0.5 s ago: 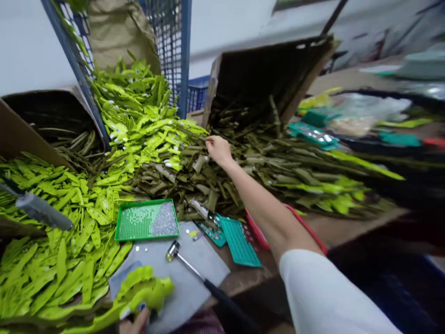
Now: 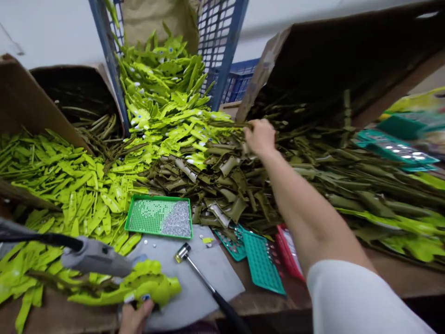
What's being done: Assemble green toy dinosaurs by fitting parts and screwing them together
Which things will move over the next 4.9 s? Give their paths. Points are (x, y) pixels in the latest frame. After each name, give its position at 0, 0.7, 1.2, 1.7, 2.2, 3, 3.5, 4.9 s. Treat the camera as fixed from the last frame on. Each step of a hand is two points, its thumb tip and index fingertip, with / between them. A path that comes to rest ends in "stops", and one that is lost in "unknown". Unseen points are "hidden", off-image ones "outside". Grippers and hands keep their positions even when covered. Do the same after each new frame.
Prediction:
lime green dinosaur head assembly: (146, 288) (109, 330) (110, 333) (112, 318) (130, 327) (122, 314) (118, 306) (114, 307)
long olive green toy limb: (240, 130) outside (198, 301) (177, 283) (202, 292) (240, 330) (194, 333) (176, 315)
left hand: (149, 298)/(140, 281) outside/(112, 315) outside/(109, 326) outside/(108, 308) outside/(120, 309) unknown
right hand: (245, 125)/(248, 125) (278, 319)/(283, 315) (184, 309)/(178, 294) (173, 287)/(152, 287) (190, 296)/(170, 298) outside/(176, 319) (231, 276)/(231, 277) (155, 311)/(151, 294)

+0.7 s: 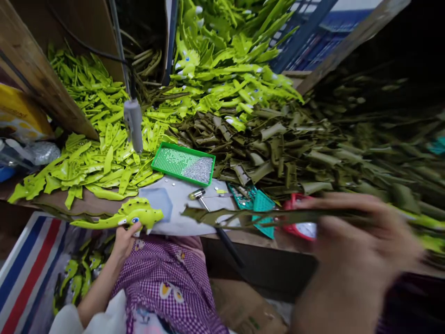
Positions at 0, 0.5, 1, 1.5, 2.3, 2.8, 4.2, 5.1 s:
lime green dinosaur head assembly: (136, 215) (139, 215) (143, 205) (156, 213) (150, 206) (146, 202) (140, 205) (141, 201)
long olive green toy limb: (271, 218) (209, 213) (202, 192) (220, 202) (243, 226) (200, 229) (188, 219) (196, 225)
left hand: (143, 221)/(137, 211) (141, 222)/(136, 214) (145, 212)/(139, 201) (156, 218)/(147, 205) unknown
right hand: (296, 203)/(305, 198) (196, 215)/(191, 209) (198, 193)/(178, 194) (210, 202)/(189, 204) (188, 224)/(190, 218) (247, 199)/(244, 202) (172, 214)/(170, 205) (162, 224)/(157, 214)

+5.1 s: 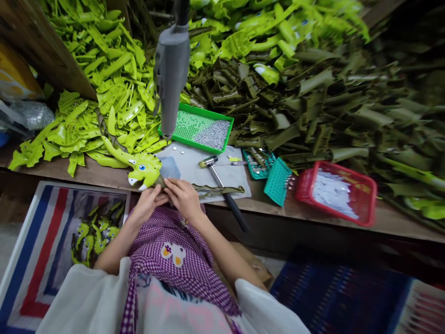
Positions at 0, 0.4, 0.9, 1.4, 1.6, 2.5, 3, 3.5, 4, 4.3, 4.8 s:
lime green dinosaur head assembly: (145, 169) (143, 172) (143, 172) (141, 170) (141, 172) (142, 169) (144, 164) (147, 161) (149, 160) (147, 160) (145, 163)
long olive green toy limb: (203, 192) (199, 194) (186, 194) (199, 190) (199, 191) (197, 188) (196, 187) (204, 183) (204, 185) (200, 182) (200, 183)
lime green curved cover piece: hidden hidden hidden hidden hidden (222, 163) (209, 210) (195, 191) (198, 189) stops
left hand: (161, 191)/(163, 191) (137, 187)/(137, 177) (137, 188)/(137, 178) (115, 135)/(105, 126) (113, 116)/(98, 106) (210, 187)/(222, 170) (165, 187)/(174, 178) (163, 185)/(174, 175) (162, 185)/(173, 176) (166, 190)/(171, 180) (181, 183)/(176, 181)
right hand: (166, 192)/(162, 182) (166, 194)/(160, 185) (185, 166)/(178, 158) (157, 185)/(151, 182) (165, 194)/(158, 191) (230, 170)/(231, 165) (219, 204)/(221, 199) (209, 194)/(211, 188) (209, 196)/(210, 191) (210, 186)/(208, 186) (210, 190)/(209, 189)

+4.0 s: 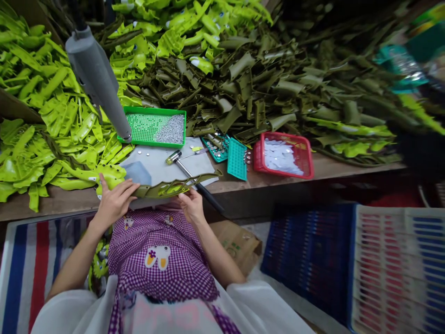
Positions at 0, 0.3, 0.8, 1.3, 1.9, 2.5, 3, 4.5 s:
long olive green toy limb: (174, 185) (169, 182) (170, 183) (172, 185) (171, 182) (183, 176) (151, 187) (154, 189)
left hand: (133, 196)/(142, 184) (139, 200)/(140, 189) (151, 189)/(147, 188) (152, 191)/(150, 188) (154, 189)/(148, 188) (151, 188)/(149, 192) (147, 203)/(147, 197) (136, 215)/(136, 203)
right hand: (179, 195)/(181, 189) (177, 185)/(177, 184) (178, 189)/(178, 187) (177, 194)/(178, 188) (177, 184)/(178, 186) (147, 185)/(150, 186) (149, 183)/(154, 184) (154, 183)/(152, 170)

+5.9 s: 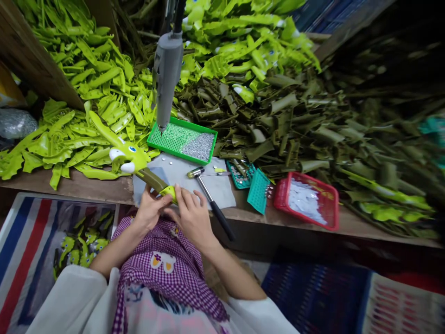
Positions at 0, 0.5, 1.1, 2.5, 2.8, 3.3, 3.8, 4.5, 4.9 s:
gray electric screwdriver: (168, 78) (168, 78) (168, 78) (168, 78) (168, 78) (168, 78) (178, 81) (186, 94) (172, 135)
lime green dinosaur head assembly: (132, 157) (138, 152) (138, 140) (125, 152) (124, 164) stops
long olive green toy limb: (154, 182) (169, 186) (185, 186) (158, 184) (169, 193) (166, 196) (167, 190) (167, 189) (159, 191)
lime green curved cover piece: (171, 193) (175, 185) (187, 183) (174, 193) (168, 196) (167, 201) (166, 194) (166, 193) (162, 196)
left hand: (174, 194)/(160, 178) (165, 195)/(170, 184) (177, 180)/(183, 174) (163, 195)/(157, 185) (147, 185)/(142, 180) (140, 181)/(139, 180) (139, 179)/(141, 179) (143, 179)/(142, 177) (142, 181)/(142, 180)
right hand: (171, 202)/(172, 181) (175, 197)/(174, 181) (196, 200)/(198, 193) (191, 206)/(188, 198) (184, 205)/(183, 199) (146, 101)/(155, 78) (162, 89)/(162, 94) (174, 94)/(168, 100) (160, 152)/(145, 142)

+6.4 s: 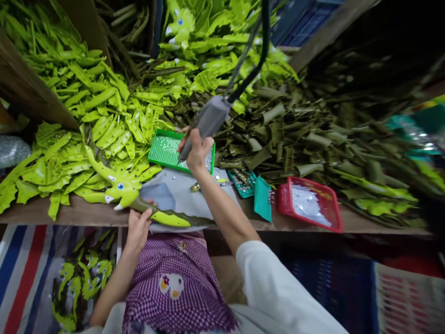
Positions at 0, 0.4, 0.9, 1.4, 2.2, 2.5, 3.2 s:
gray electric screwdriver: (207, 123) (203, 116) (192, 122) (192, 120) (207, 191) (201, 191) (183, 106)
right hand: (196, 134)/(183, 137) (187, 131)/(177, 137) (176, 135)/(167, 145) (178, 132)/(169, 140) (193, 208)/(166, 193) (189, 207)/(165, 196) (172, 108)/(163, 116)

